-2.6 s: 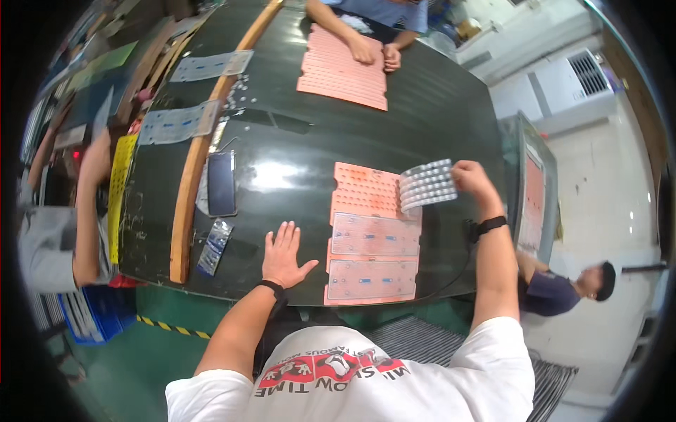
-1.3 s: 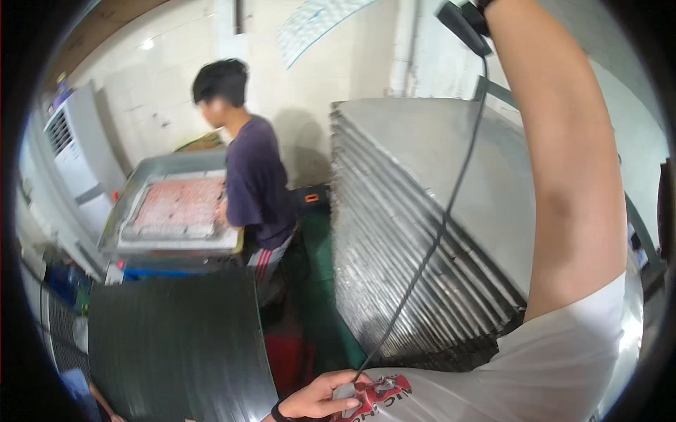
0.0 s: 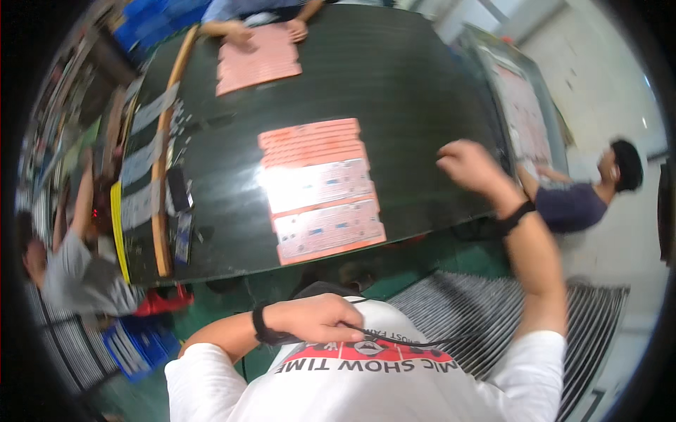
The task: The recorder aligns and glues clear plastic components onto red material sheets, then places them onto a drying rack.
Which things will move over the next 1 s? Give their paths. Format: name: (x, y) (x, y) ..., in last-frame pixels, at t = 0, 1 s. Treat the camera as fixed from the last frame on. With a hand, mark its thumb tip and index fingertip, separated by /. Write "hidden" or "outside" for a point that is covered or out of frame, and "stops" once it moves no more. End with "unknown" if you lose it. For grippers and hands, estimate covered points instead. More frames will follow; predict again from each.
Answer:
clear printed plastic sheet: (319, 184) (358, 160)
left hand: (356, 340)/(348, 336) (287, 327)/(287, 323)
right hand: (443, 161)/(443, 155) (375, 138)/(379, 143)

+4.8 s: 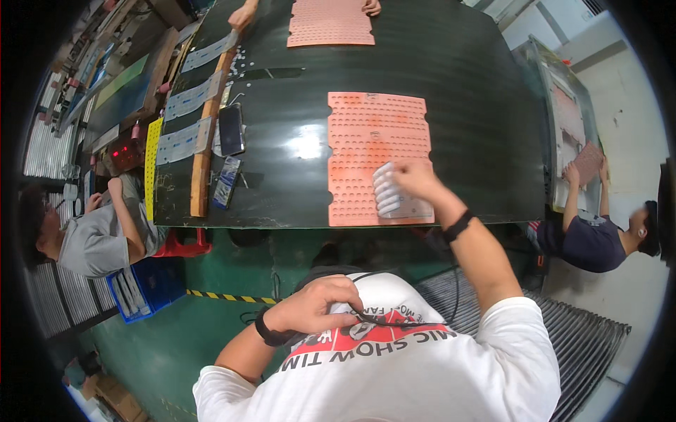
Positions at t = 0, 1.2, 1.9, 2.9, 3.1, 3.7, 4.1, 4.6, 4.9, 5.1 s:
clear printed plastic sheet: (395, 193) outside outside hidden hidden hidden hidden hidden hidden hidden
pink perforated tray: (378, 158) (378, 158) (378, 158) (378, 158) (378, 158) (384, 155) (462, 154) (525, 161) stops
pink perforated tray: (331, 21) (331, 21) (331, 21) (331, 21) (331, 21) (331, 21) (331, 21) (331, 21) (344, 123) (343, 124)
left hand: (352, 322)/(360, 310) (319, 381)/(349, 404) outside (303, 404)/(323, 410) (276, 365)/(304, 366) (320, 295)/(337, 270) (383, 268)/(387, 246) (343, 207)/(342, 196) (292, 170)/(281, 161) (303, 179)/(294, 168)

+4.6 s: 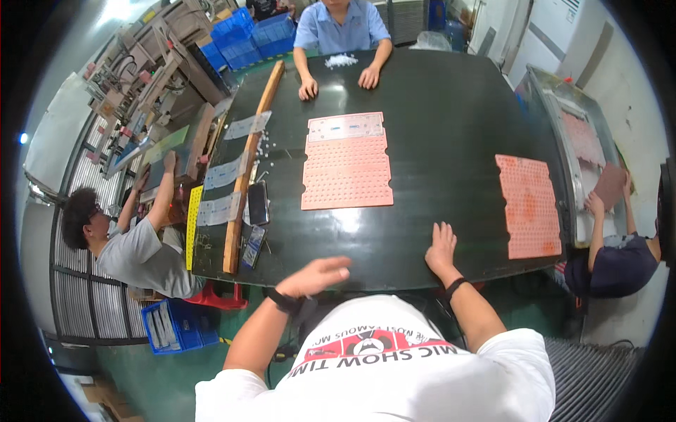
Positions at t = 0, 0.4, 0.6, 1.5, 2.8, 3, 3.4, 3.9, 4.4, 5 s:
pink perforated tray: (346, 161) (350, 198) (347, 200) (353, 206) stops
clear printed plastic sheet: (220, 210) (220, 210) (220, 210) (220, 209) (358, 206) stops
left hand: (345, 273)/(349, 264) (311, 241)/(303, 233) (321, 249)/(315, 239) (280, 296)/(278, 285) (320, 222)/(310, 219) (336, 225)/(314, 211) (340, 226)/(317, 209) (336, 226)/(317, 207) (297, 260)/(291, 264) (304, 263)/(296, 268)
right hand: (435, 246)/(437, 225) (392, 264)/(409, 228) (391, 266)/(410, 231) (252, 197)/(248, 195) (407, 201)/(408, 202) (406, 201)/(408, 202) (404, 202)/(406, 202) (404, 201)/(408, 194) (276, 167)/(273, 160) (259, 157)/(257, 156)

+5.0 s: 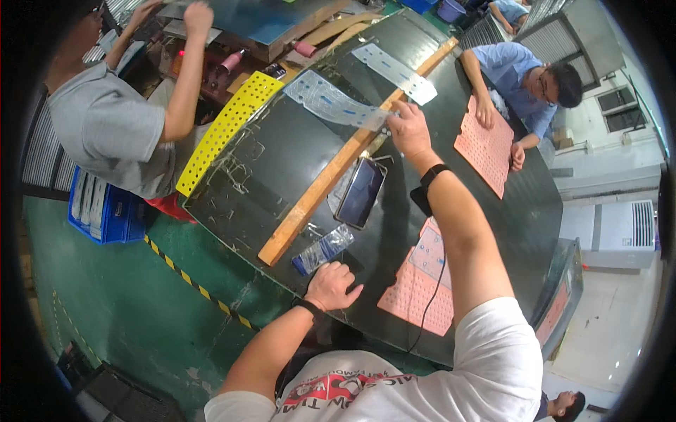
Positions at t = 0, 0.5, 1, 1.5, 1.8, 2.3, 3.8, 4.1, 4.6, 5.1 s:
clear printed plastic sheet: (336, 104) (487, 261) (426, 298) (421, 296) (418, 294) (422, 296) (431, 327) stops
left hand: (360, 286)/(346, 285) (353, 240)/(350, 226) (378, 272)/(376, 269) (378, 280)/(376, 263) (376, 292)/(375, 265) (375, 292)/(375, 265) (384, 319)/(391, 282) (375, 308)/(376, 270) (415, 297)/(417, 261) (428, 293)/(435, 258)
right hand: (390, 124)/(390, 121) (523, 248)/(523, 247) (453, 309)/(450, 309) (441, 306)/(440, 306) (437, 304)/(437, 304) (438, 307)/(442, 305) (393, 315)/(415, 298) (421, 311)/(445, 310) (437, 287)/(461, 278) (437, 290)/(459, 280)

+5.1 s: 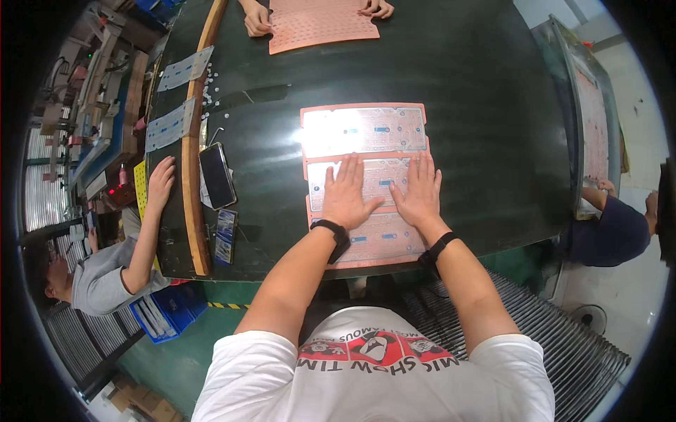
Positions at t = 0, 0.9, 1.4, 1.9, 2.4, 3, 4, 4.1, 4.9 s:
pink perforated tray: (367, 184) (373, 197) (382, 192) stops
clear printed plastic sheet: (364, 130) (364, 130) (364, 130) (364, 130) (357, 146) (374, 140) (618, 239) (625, 259) outside
left hand: (381, 198)/(358, 158) (350, 180)/(318, 146) (409, 155)/(389, 123) (350, 155)/(320, 123) (308, 233)/(283, 205) (315, 233)/(291, 204) (284, 212)/(269, 190) (282, 210)/(268, 189) (454, 194)/(463, 174)
right hand: (394, 186)/(416, 157) (372, 163)/(381, 128) (393, 147)/(414, 118) (397, 141)/(421, 113) (354, 138)/(366, 126) (345, 123)/(351, 125) (645, 245)/(641, 246) (650, 259)/(647, 263) outside

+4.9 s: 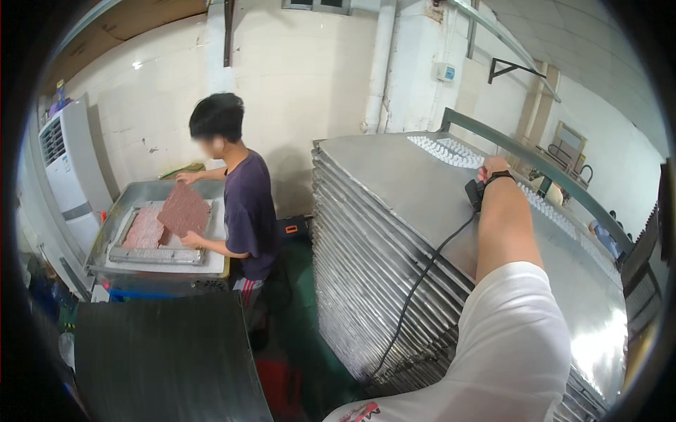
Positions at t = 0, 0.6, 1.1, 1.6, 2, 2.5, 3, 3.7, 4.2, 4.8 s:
clear printed plastic sheet: outside outside outside outside outside (187, 396) (350, 75) (513, 201) (525, 212) hidden
right hand: (487, 159)/(481, 160) (277, 68)/(280, 67) outside outside outside (159, 387)/(158, 379) (443, 15)/(433, 18) (555, 216)/(549, 222) (558, 107)/(560, 117) outside

